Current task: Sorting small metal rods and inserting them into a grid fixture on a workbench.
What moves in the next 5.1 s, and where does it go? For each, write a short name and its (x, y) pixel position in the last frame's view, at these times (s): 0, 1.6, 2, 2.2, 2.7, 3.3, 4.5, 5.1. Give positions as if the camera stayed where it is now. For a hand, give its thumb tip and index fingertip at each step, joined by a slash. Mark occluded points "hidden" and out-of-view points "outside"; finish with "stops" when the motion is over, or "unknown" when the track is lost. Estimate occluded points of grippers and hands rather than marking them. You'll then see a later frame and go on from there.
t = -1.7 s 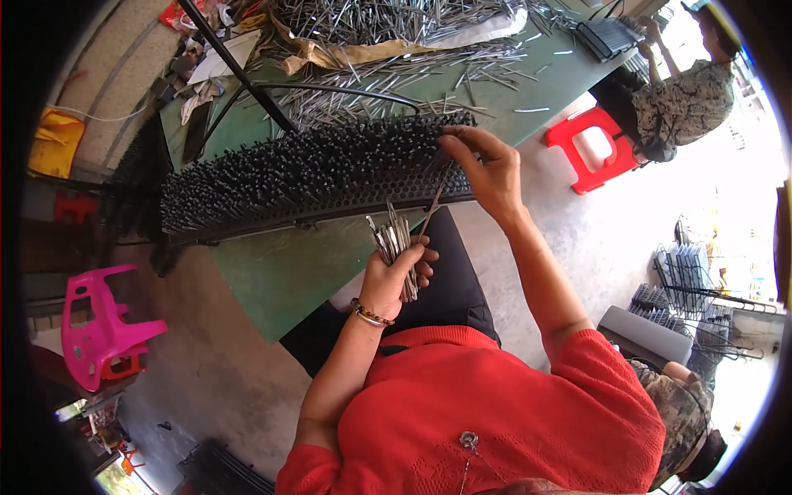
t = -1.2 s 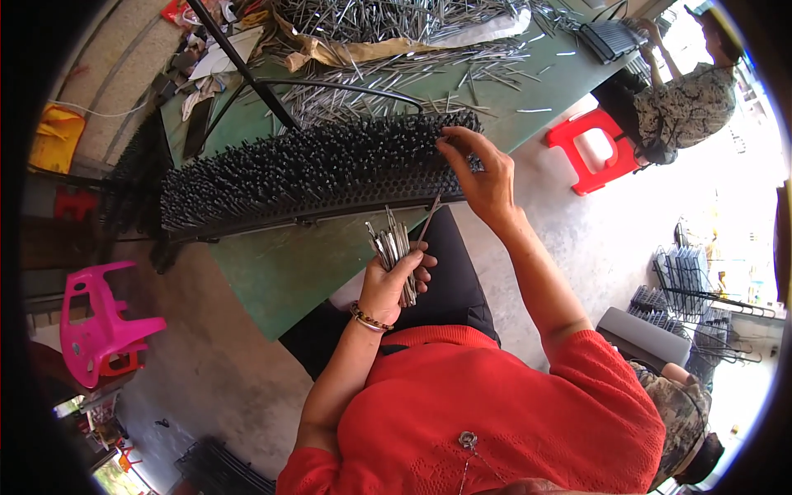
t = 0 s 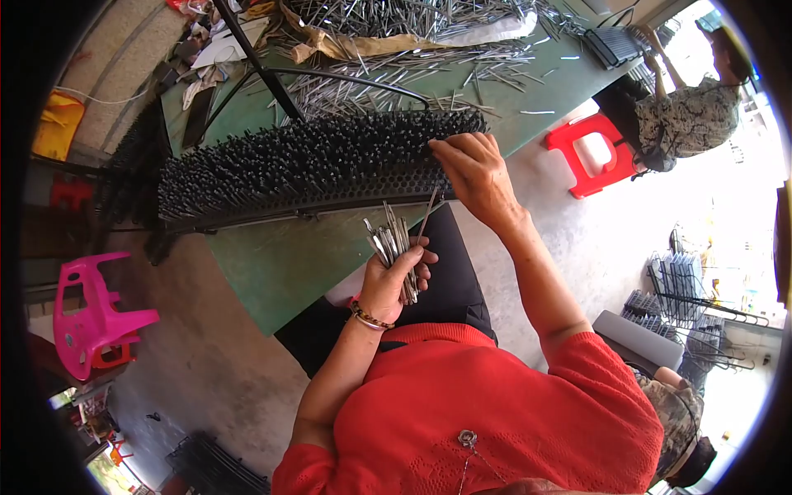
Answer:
bundle of thin metal rods: hidden (395, 252) (396, 254) (384, 251) (391, 255) (392, 256) (373, 258) (379, 260)
few thin metal rods: hidden hidden (416, 240) (414, 213) hidden hidden hidden hidden
right hand: (442, 160)/(436, 144) (422, 172)/(420, 153) (413, 218)/(412, 218) (417, 192)/(415, 186) (403, 156)/(400, 141) (390, 176)/(386, 161) (379, 160)/(381, 145) (380, 164)/(380, 144)

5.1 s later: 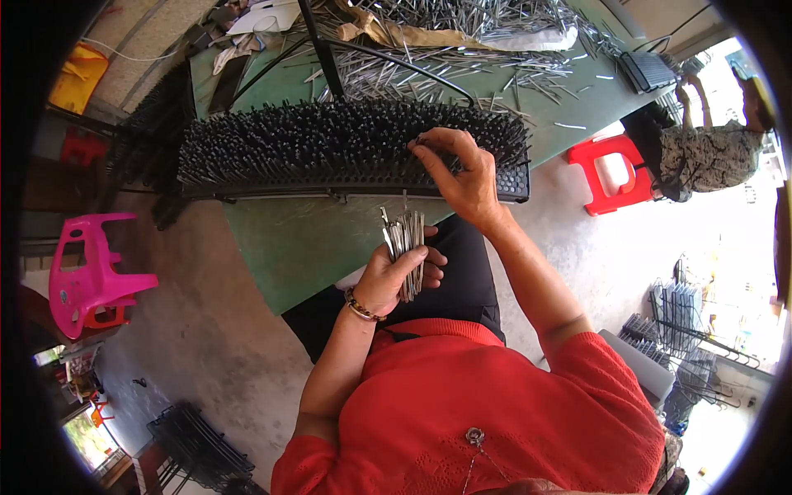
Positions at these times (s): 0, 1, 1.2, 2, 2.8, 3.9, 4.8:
bundle of thin metal rods: (407, 250) (420, 253) (422, 251) (417, 250) (422, 250) (420, 254) (424, 256)
few thin metal rods: hidden (441, 231) (455, 157) hidden hidden hidden hidden
left hand: (421, 249)/(431, 233) (438, 255)/(448, 236) (442, 250)/(451, 238) (434, 247)/(441, 234) (438, 244)/(447, 236) (435, 239)/(446, 233) (439, 251)/(448, 238)
right hand: (423, 154)/(426, 134) (431, 195)/(426, 194) (460, 154)/(461, 135) (424, 173)/(417, 155) (478, 150)/(478, 140) (454, 183)/(452, 186) (434, 173)/(430, 155)

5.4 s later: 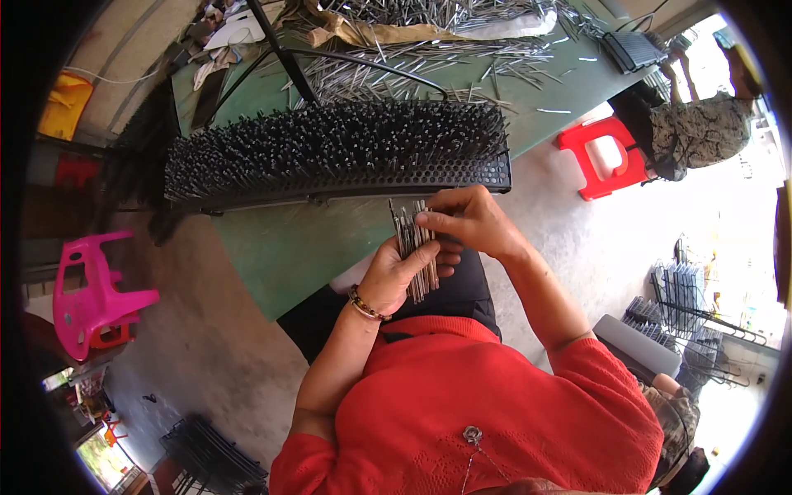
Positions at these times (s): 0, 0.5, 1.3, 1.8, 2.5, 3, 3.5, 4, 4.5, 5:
bundle of thin metal rods: (416, 250) (421, 267) (415, 264) (415, 264) (415, 264) (415, 265) (423, 262) (424, 252) (329, 231) (394, 230)
few thin metal rods: (427, 238) (466, 164) (461, 153) (461, 154) hidden hidden hidden hidden hidden hidden
thin metal rod: hidden (446, 225) (439, 223) (440, 223) (441, 223) (440, 224) (451, 221) (457, 204) hidden hidden
left hand: (432, 243)/(444, 236) (439, 255)/(447, 254) (435, 251)/(442, 251) (435, 253)/(443, 251) (435, 253)/(443, 251) (435, 252)/(442, 252) (444, 251)/(451, 252) (445, 241)/(453, 240) (341, 219)/(344, 214) (411, 236)/(424, 234)
right hand: (423, 219)/(425, 220) (481, 137)/(473, 133) (470, 135)/(466, 123) (473, 130)/(469, 118) (466, 139)/(467, 122) (457, 149)/(457, 128) (450, 155)/(442, 136) (462, 194)/(459, 176) (481, 143)/(488, 123) (470, 147)/(471, 131)

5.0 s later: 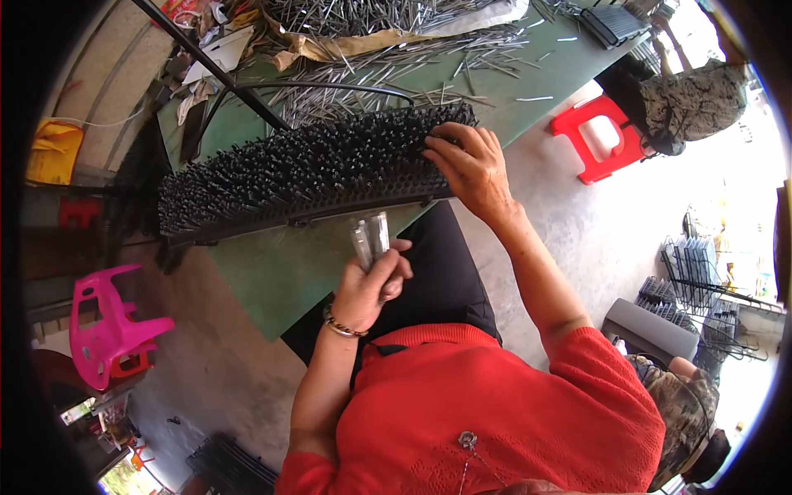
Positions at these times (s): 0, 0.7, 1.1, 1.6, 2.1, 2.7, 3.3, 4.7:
bundle of thin metal rods: (372, 245) (418, 245) (417, 238) (428, 239) (429, 244) hidden hidden (425, 244)
few thin metal rods: hidden (448, 217) (463, 203) (474, 151) (465, 155) (467, 151) (467, 150) (461, 157)
left hand: (389, 250)/(404, 245) (437, 240)/(449, 235) (436, 227)/(449, 228) (443, 238)/(451, 240) (444, 245)/(453, 247) unknown
right hand: (438, 152)/(436, 136) (452, 194)/(448, 193) (479, 168)/(472, 162) (492, 128)/(492, 114) (474, 142)/(473, 128) (483, 141)/(480, 129) (489, 139)/(483, 129) (470, 145)/(467, 131)

